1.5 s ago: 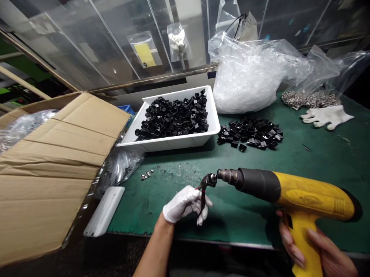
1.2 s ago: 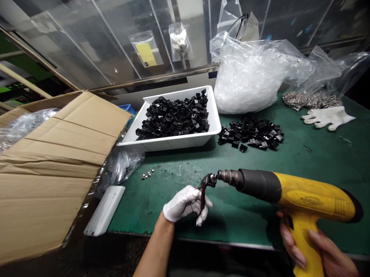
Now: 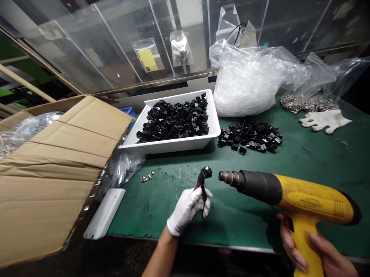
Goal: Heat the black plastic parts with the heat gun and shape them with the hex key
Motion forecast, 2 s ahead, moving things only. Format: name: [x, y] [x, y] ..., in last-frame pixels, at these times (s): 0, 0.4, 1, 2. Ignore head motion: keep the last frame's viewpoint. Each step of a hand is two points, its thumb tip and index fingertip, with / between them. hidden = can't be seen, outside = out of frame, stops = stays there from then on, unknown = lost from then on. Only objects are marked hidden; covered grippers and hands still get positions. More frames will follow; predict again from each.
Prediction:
red and black pliers: [202, 188] [204, 195] stops
black plastic part: [206, 172] [204, 180] [208, 183] [209, 184]
left hand: [201, 190]/[211, 198] [212, 194]/[207, 193] stops

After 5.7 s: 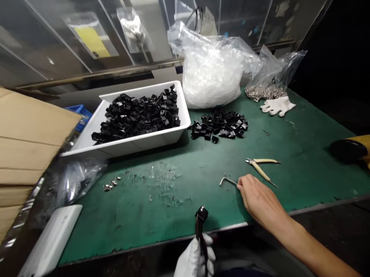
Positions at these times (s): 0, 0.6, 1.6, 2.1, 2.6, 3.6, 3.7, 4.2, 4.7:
red and black pliers: [200, 235] [200, 236] [203, 248] [202, 246] [203, 245] stops
black plastic part: [202, 214] [203, 214] [216, 225] [215, 224] [213, 223] [212, 220] [213, 222] stops
metal hex key: [229, 181] [217, 194] [218, 214] [221, 219] [222, 222] [220, 224] [221, 224] [226, 222] [223, 218]
left hand: [196, 237]/[211, 242] [197, 233]/[212, 250] [206, 247]/[206, 250] [205, 247]/[207, 251] [205, 246]/[210, 248] [207, 245]/[214, 247] [207, 245]/[213, 247] [207, 245]/[209, 250] [206, 246]/[205, 251]
right hand: [240, 186]/[240, 190] [224, 201]/[221, 205] [223, 219]/[227, 235] [227, 226]/[221, 232] [227, 231]/[221, 233] [222, 240]/[214, 242] [223, 239]/[216, 241] [231, 234]/[226, 239] [229, 225]/[230, 240]

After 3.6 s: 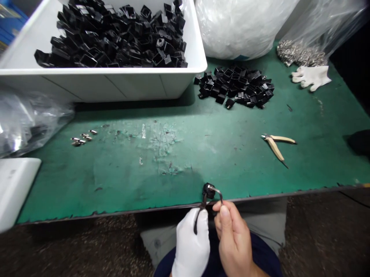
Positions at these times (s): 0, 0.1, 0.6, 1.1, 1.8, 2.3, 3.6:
metal hex key: [220, 196] [221, 197] [228, 196] [230, 193] [231, 193] [228, 189] [197, 170]
left hand: [202, 213]/[207, 214] [203, 213]/[207, 214] [202, 214]/[203, 216] [201, 214]/[198, 217] [201, 213]/[196, 215] [202, 213]/[199, 216] unknown
right hand: [223, 212]/[211, 212] [224, 212]/[213, 211] [235, 208]/[225, 211] [237, 201]/[235, 215] [236, 197]/[251, 216] [237, 192]/[239, 209] [201, 170]/[198, 183]

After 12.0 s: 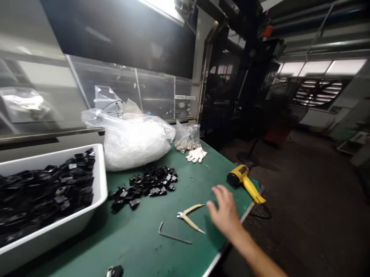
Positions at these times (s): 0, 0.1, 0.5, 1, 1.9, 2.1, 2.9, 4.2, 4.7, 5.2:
yellow heat gun: [244, 180] [244, 180] hidden hidden [195, 233] [196, 231] [198, 230] stops
right hand: [213, 205]/[213, 192] [233, 191]/[236, 183] unknown

